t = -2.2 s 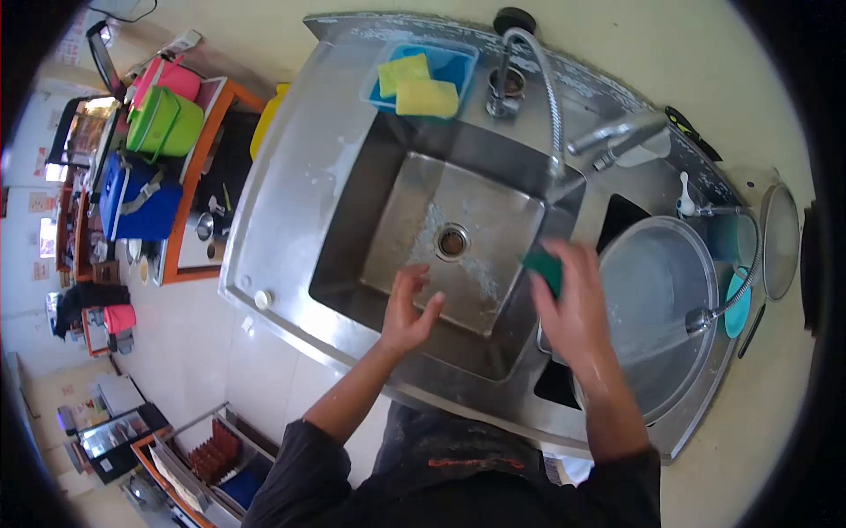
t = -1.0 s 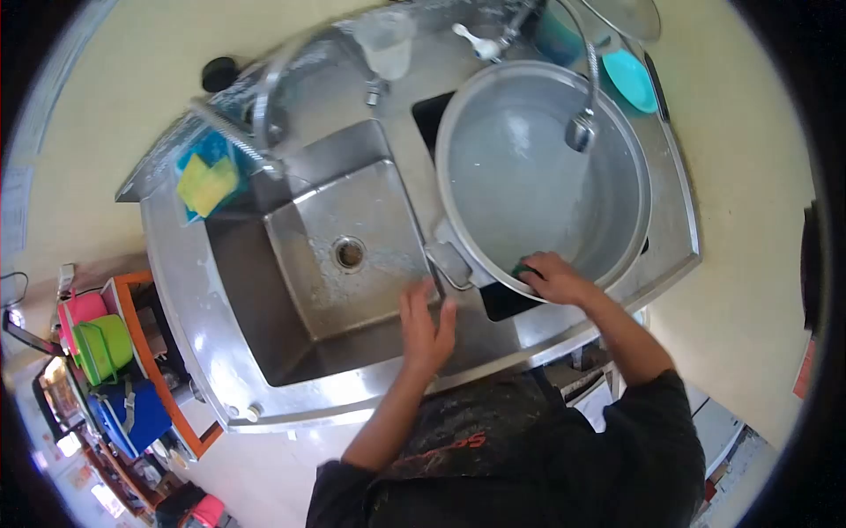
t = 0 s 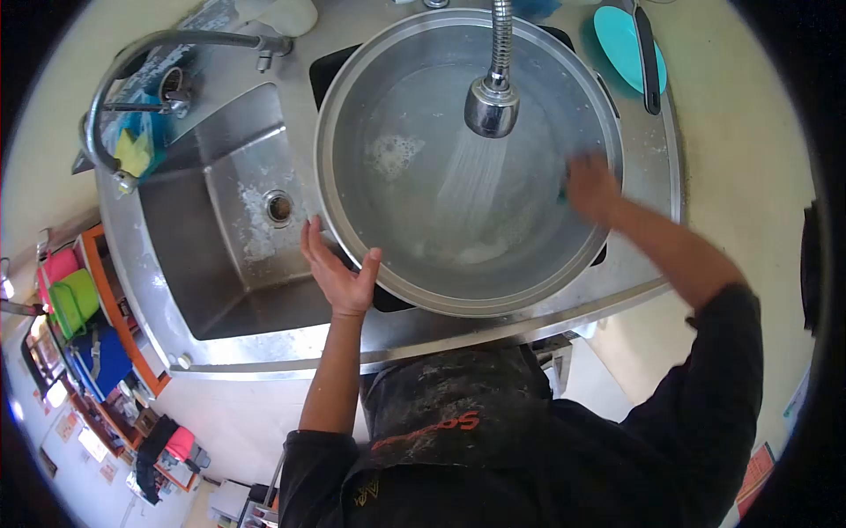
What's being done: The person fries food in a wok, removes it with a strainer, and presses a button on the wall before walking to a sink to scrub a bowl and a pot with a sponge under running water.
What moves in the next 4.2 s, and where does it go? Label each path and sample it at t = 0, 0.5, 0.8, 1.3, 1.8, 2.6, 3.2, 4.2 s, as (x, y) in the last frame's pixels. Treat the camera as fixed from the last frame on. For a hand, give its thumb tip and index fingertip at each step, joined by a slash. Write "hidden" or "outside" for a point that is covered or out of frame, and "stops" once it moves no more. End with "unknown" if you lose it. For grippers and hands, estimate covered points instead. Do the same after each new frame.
green scouring pad: (566, 189) (538, 71) (512, 60) (519, 58) (411, 55) (397, 77) (418, 26) (542, 44)
left hand: (377, 250)/(313, 219) (352, 256)/(305, 221) (349, 260)/(303, 223) (371, 251)/(308, 221) (354, 259)/(309, 221) (355, 262)/(310, 221) (353, 263)/(313, 220) (335, 273)/(305, 226)
right hand: (570, 188)/(568, 178) (544, 90)/(532, 79) (516, 60)/(493, 50) (532, 82)/(520, 74) (402, 96)/(413, 81) (390, 92)/(398, 75) (405, 28)/(410, 20) (525, 39)/(530, 27)

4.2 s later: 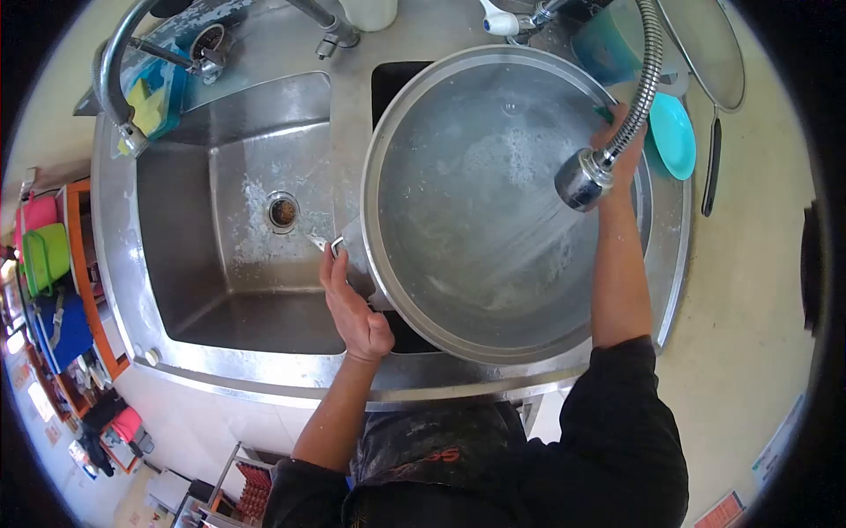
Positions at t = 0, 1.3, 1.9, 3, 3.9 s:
green scouring pad: (607, 115) (458, 292) (516, 319) (434, 121) hidden
left hand: (375, 316)/(338, 249) (385, 302)/(343, 250) (395, 303)/(351, 248) (396, 299)/(344, 246) (389, 296)/(343, 246)
right hand: (594, 106)/(600, 95) (456, 300)/(456, 281) (517, 328)/(513, 319) (447, 127)/(449, 113) (602, 186)/(606, 173)

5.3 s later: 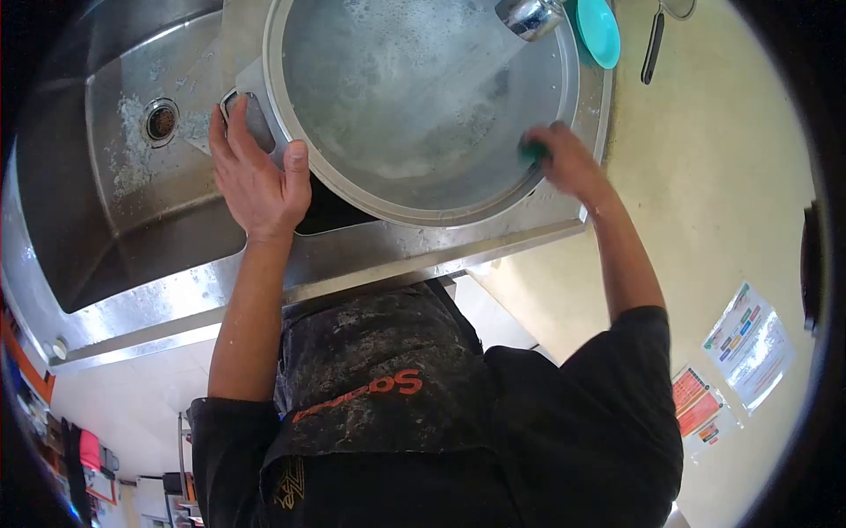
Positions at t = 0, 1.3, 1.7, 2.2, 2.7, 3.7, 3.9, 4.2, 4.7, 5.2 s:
green scouring pad: (533, 149) (328, 80) hidden hidden hidden hidden (443, 73) (406, 73) (316, 82) (322, 37)
right hand: (540, 154)/(528, 137) (339, 70)/(334, 61) (454, 82)/(455, 72) (345, 48)/(343, 34) (343, 143)/(333, 124) (354, 55)/(354, 35) (443, 84)/(447, 70) (417, 172)/(422, 164) (311, 92)/(310, 75) (511, 85)/(507, 68)

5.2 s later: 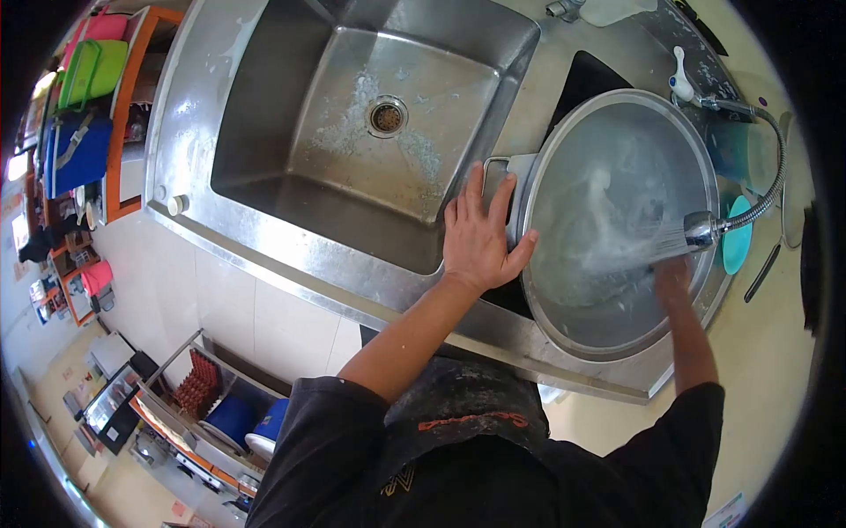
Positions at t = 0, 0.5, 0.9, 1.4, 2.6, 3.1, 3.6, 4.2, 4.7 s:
green scouring pad: (560, 155) (576, 125) (542, 286) (555, 132) (668, 156) (647, 107) (569, 311) hidden hidden
right hand: (657, 260)/(660, 245) (579, 126)/(591, 125) (550, 292)/(549, 279) (566, 133)/(559, 131) (682, 175)/(681, 155) (645, 121)/(653, 105) (568, 318)/(557, 299) (593, 149)/(599, 141) (550, 236)/(553, 221)

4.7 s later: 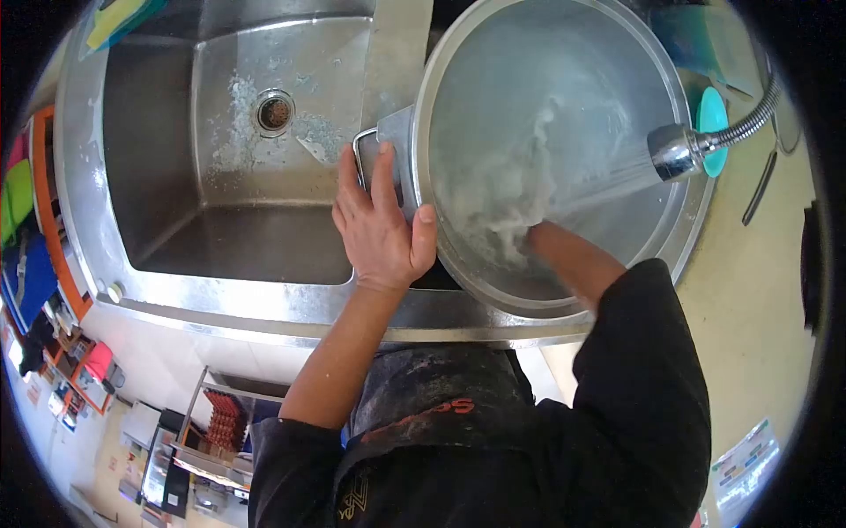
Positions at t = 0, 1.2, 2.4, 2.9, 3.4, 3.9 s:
green scouring pad: hidden hidden (451, 213) (676, 141) (644, 61) (436, 211)
right hand: (486, 182)/(486, 163) (438, 188)/(433, 166) (464, 234)/(458, 209) (679, 161)/(677, 137) (650, 75)/(649, 56) (445, 208)/(455, 170)

